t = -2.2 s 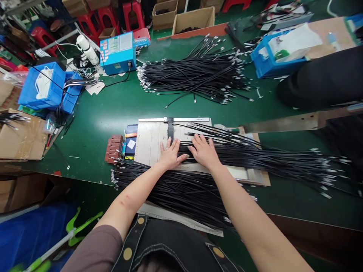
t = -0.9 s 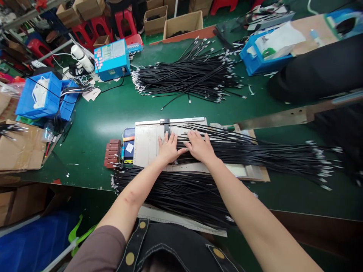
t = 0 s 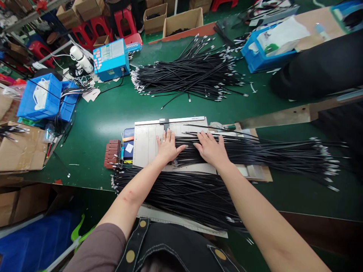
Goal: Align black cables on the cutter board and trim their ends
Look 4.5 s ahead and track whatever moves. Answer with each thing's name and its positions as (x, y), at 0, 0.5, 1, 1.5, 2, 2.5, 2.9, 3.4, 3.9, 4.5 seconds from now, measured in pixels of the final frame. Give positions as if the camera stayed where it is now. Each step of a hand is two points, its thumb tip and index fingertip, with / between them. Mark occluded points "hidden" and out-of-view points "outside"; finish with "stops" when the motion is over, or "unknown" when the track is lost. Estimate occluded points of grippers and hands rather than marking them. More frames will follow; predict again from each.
left hand: (187, 145)/(174, 132) (194, 149)/(182, 134) (180, 145)/(174, 133) (179, 140)/(174, 130) (189, 147)/(178, 133) (179, 139)/(169, 118) (175, 142)/(171, 118) (176, 144)/(171, 120) (178, 146)/(165, 124) (175, 147)/(169, 125)
right hand: (196, 144)/(197, 134) (195, 143)/(196, 135) (178, 144)/(173, 137) (176, 142)/(174, 134) (213, 146)/(217, 136) (210, 147)/(214, 137) stops

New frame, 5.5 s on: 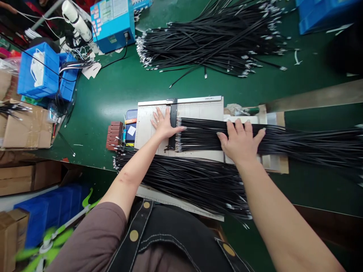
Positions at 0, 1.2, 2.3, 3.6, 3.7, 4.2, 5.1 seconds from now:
left hand: (184, 128)/(167, 107) (179, 138)/(177, 112) (171, 140)/(168, 127) (176, 142)/(170, 119) (173, 143)/(167, 121) (179, 142)/(171, 121) (177, 139)/(186, 117)

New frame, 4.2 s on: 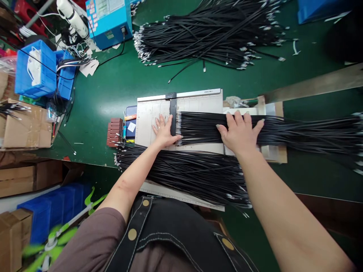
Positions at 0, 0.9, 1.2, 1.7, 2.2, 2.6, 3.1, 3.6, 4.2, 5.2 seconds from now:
left hand: (180, 136)/(171, 116) (177, 133)/(186, 111) (182, 138)/(174, 114) (182, 140)/(176, 115) (181, 143)/(173, 117) (182, 142)/(175, 120) (183, 146)/(173, 120) (179, 144)/(168, 120) (182, 142)/(172, 118) unknown

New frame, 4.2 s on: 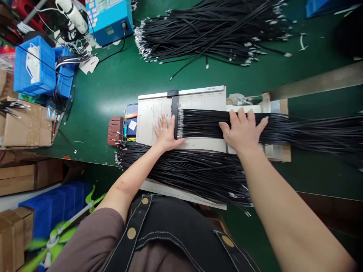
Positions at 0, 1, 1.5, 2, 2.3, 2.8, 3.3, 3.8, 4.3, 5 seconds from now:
bundle of black cables: (270, 128) (270, 126) (270, 125) (274, 120) (277, 123) (270, 124) (355, 110) (263, 173) outside hidden
metal cutter blade lever: (349, 75) (349, 75) (336, 187) (317, 165) outside hidden hidden hidden hidden hidden
right hand: (223, 121)/(231, 111) (254, 124)/(275, 105) (354, 227)/(331, 209) (325, 226)/(337, 234) unknown

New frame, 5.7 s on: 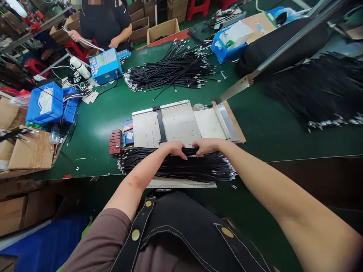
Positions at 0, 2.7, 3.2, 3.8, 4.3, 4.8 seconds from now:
bundle of black cables: (184, 153) (233, 123) (242, 118) (245, 118) (234, 119) (230, 119)
left hand: (186, 160)/(184, 152) (175, 151)/(189, 155) (171, 124)/(168, 126) (218, 156)/(204, 137) (183, 150)/(173, 135) (188, 148)/(173, 134)

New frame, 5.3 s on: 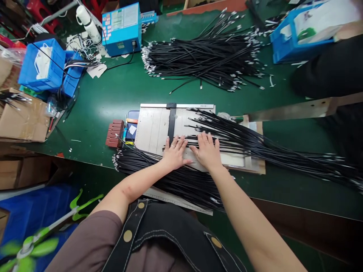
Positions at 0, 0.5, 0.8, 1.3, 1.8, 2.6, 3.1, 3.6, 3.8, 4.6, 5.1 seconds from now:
left hand: (191, 160)/(184, 140) (174, 147)/(169, 132) (188, 151)/(183, 134) (187, 140)/(181, 126) (185, 139)/(180, 126) (177, 138)/(174, 126) (189, 141)/(181, 127) (193, 139)/(184, 123) (191, 140)/(181, 125) (182, 134)/(177, 120) (194, 136)/(183, 124)
right hand: (191, 145)/(198, 134) (172, 142)/(175, 132) (193, 140)/(199, 129) (185, 134)/(190, 125) (190, 128)/(194, 120) (179, 135)/(184, 125) (186, 132)/(191, 122) (222, 118)/(220, 114) (207, 122)/(202, 117) (177, 131)/(178, 121) (191, 129)/(194, 120)

